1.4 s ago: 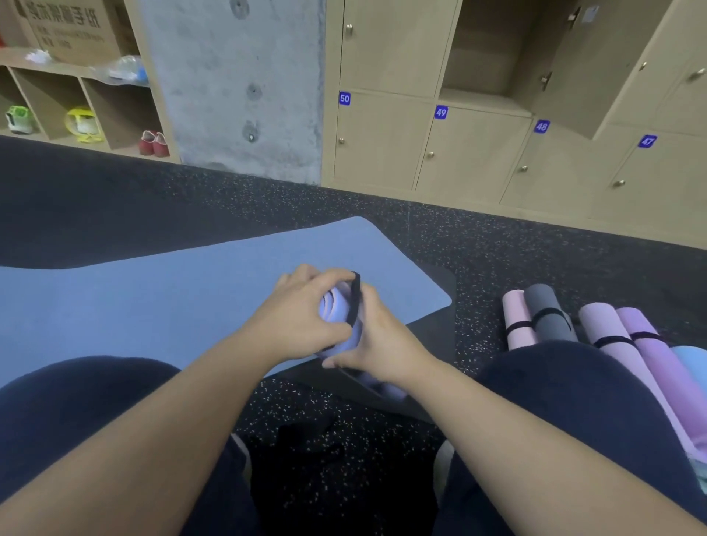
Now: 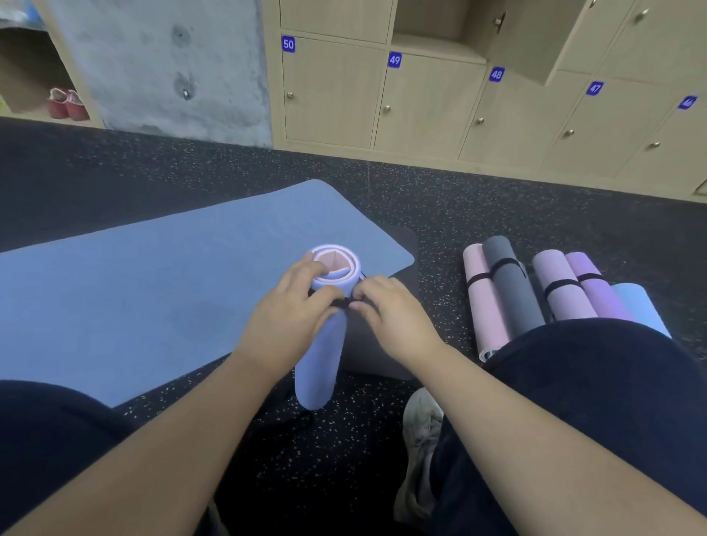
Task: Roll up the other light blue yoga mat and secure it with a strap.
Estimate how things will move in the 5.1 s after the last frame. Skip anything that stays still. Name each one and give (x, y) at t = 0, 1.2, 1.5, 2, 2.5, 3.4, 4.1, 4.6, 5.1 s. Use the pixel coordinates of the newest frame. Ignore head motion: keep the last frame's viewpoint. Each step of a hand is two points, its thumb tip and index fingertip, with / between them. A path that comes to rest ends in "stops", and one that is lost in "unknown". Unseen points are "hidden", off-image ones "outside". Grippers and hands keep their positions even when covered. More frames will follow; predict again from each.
periwinkle yoga mat with pink inner side: (325, 329) (307, 325) (308, 322) (296, 326) (292, 332) (288, 336) (317, 341) (302, 347) (315, 338)
black elastic strap: (344, 302) (316, 314) (316, 311) (318, 307) (313, 322) (306, 315) (313, 335) (318, 328) (327, 313)
left hand: (332, 300)/(332, 297) (294, 311)/(277, 322) (301, 305)/(286, 314) (312, 303)/(305, 251) (303, 306)/(305, 248) (295, 312)/(295, 310) (309, 304)/(310, 308) (326, 291)/(328, 298) (328, 276)/(337, 274)
right hand: (352, 300)/(355, 302) (343, 308)/(351, 307) (341, 293)/(344, 298) (322, 285)/(326, 286) (313, 314)/(322, 304) (316, 306)/(316, 309) (342, 326)/(344, 325) (309, 327)/(328, 305) (335, 314)/(335, 306)

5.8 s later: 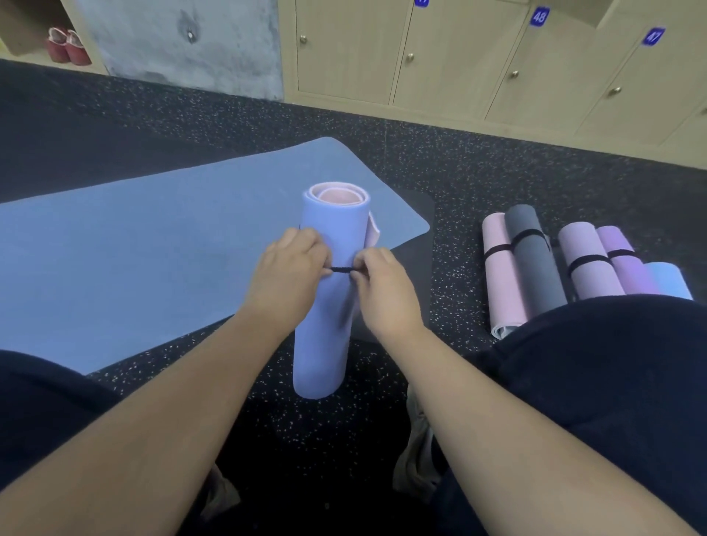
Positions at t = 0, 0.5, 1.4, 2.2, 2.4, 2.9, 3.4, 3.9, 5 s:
periwinkle yoga mat with pink inner side: (330, 293) (329, 291) (333, 286) (326, 258) (325, 250) (307, 254) (310, 222) (450, 50) (575, 215)
black elastic strap: (341, 270) (333, 275) (342, 290) (328, 281) (333, 257) (334, 296) (347, 261) (488, 102) (595, 240)
left hand: (317, 275)/(316, 271) (341, 276)/(325, 269) (323, 282)/(306, 288) (312, 281)/(305, 282) (309, 262)/(303, 231) (333, 278)/(272, 198) (335, 247)/(251, 160) (553, 16)/outside (640, 197)/(562, 158)
right hand: (355, 274)/(354, 271) (343, 272)/(342, 272) (367, 293)/(373, 295) (354, 248)/(378, 247) (382, 225)/(391, 252) (366, 260)/(388, 300) (377, 242)/(350, 259) (502, 159)/(513, 21) (547, 292)/(620, 243)

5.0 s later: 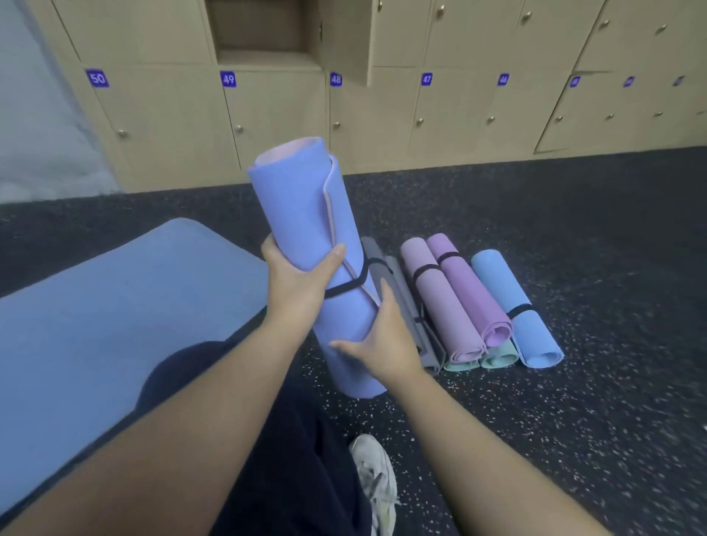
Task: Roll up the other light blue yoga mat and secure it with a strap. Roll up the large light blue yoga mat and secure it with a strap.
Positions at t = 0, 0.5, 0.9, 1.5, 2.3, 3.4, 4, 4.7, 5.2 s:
periwinkle yoga mat with pink inner side: (323, 271) (355, 269) (370, 272) (433, 260) (524, 296) (504, 294) stops
black elastic strap: (346, 286) (361, 277) (378, 275) (438, 267) (506, 267) (491, 270) stops
left hand: (345, 250)/(292, 227) (380, 282)/(331, 248) (392, 283)/(352, 262) (445, 309)/(419, 268) (438, 338)/(441, 302) (431, 339)/(429, 301) (434, 325)/(424, 287) (134, 302)/(118, 252) outside
right hand: (329, 343)/(379, 276) (368, 328)/(396, 302) (433, 339)/(426, 346) (441, 346)/(493, 322) (524, 322)/(568, 312) (526, 328)/(531, 317) (487, 329)/(499, 311) (188, 267)/(211, 239) (156, 386)/(174, 340)

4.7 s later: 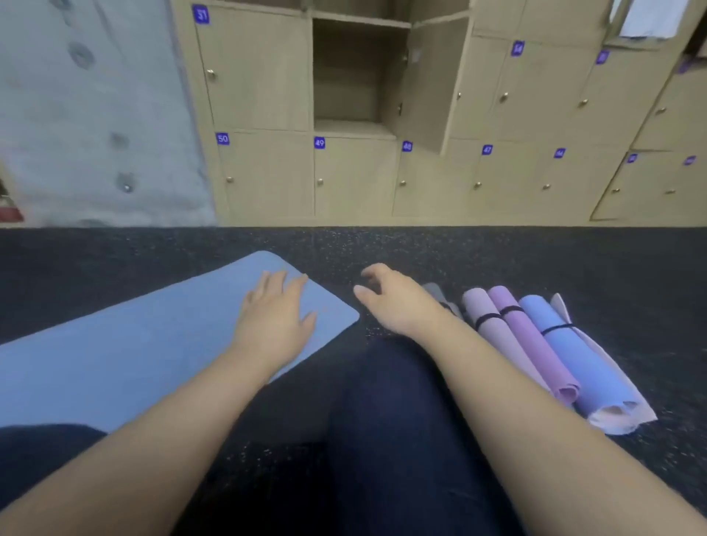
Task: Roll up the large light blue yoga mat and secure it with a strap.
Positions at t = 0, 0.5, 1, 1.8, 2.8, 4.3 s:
large light blue yoga mat with gray underside: (127, 354) (127, 354) (127, 354) (135, 340) (73, 352) outside
left hand: (310, 305)/(298, 269) (147, 404)/(131, 374) (163, 464)/(152, 442) (197, 446)/(186, 411) (123, 434)/(146, 412) outside
right hand: (354, 284)/(361, 267) (289, 379)/(300, 345) (239, 403)/(250, 378) (251, 405)/(262, 387) (255, 374)/(233, 360) (196, 357)/(189, 347)

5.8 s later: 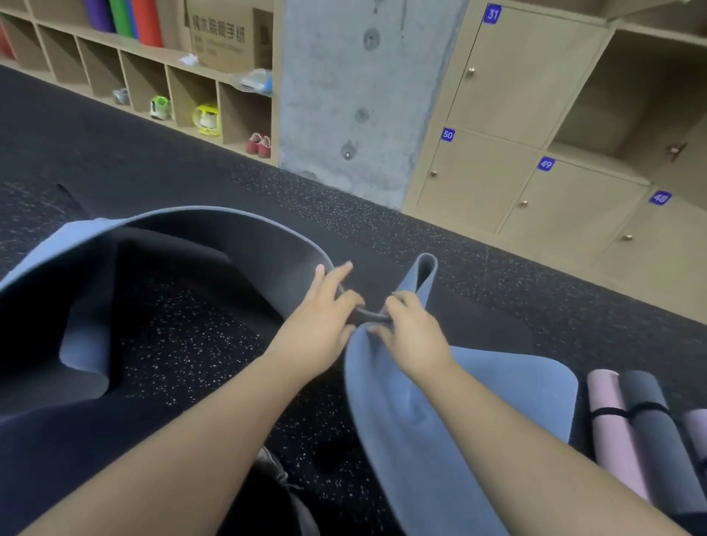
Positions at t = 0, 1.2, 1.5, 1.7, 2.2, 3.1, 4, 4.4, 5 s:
large light blue yoga mat with gray underside: (287, 271) (259, 200) (268, 173) (308, 201) (355, 270) (345, 328) (369, 296) (371, 306) (357, 290)
left hand: (346, 322)/(353, 300) (221, 60)/(221, 72) (287, 38)/(285, 44) (314, 112)/(312, 119) (431, 264)/(433, 245) (285, 396)/(283, 362) (384, 244)/(379, 210) (372, 358)/(363, 319) (326, 346)/(358, 314)
right hand: (371, 322)/(388, 320) (304, 238)/(313, 232) (302, 190)/(310, 193) (342, 234)/(351, 239) (435, 313)/(453, 281) (419, 416)/(412, 389) (406, 452)/(380, 413) (406, 435)/(384, 400) (425, 387)/(405, 349)

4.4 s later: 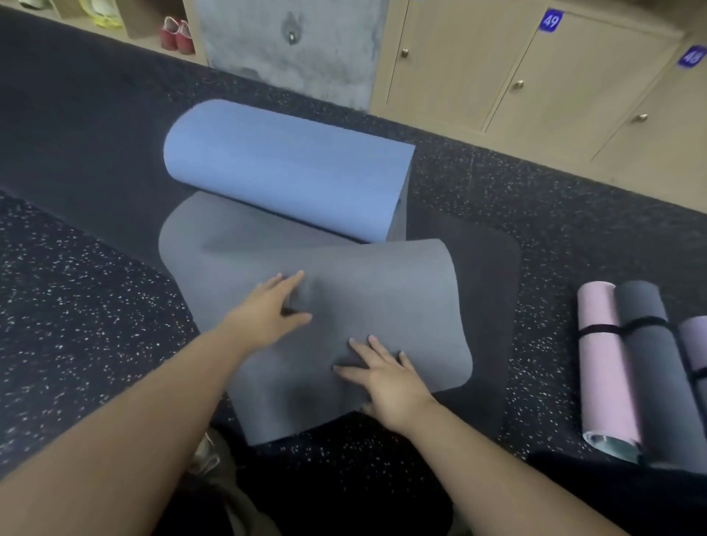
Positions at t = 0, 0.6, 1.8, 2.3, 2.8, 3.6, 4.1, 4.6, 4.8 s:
large light blue yoga mat with gray underside: (315, 243) (292, 224) (303, 246) (311, 247) (307, 248) (311, 260) (311, 268) (313, 274) (311, 276)
left hand: (311, 316)/(297, 265) (248, 308)/(287, 261) (326, 340)/(324, 344) (296, 355)/(311, 344) (282, 428)/(299, 394) (344, 435)/(367, 421) (328, 380)/(325, 334) (304, 426)/(296, 396) (299, 427)/(306, 389)
right hand: (360, 402)/(333, 363) (384, 341)/(357, 296) (417, 327)/(430, 316) (426, 349)/(439, 352) (411, 344)/(423, 350) (406, 350)/(417, 354) (402, 356)/(410, 365) (368, 421)/(385, 381) (368, 417)/(378, 371)

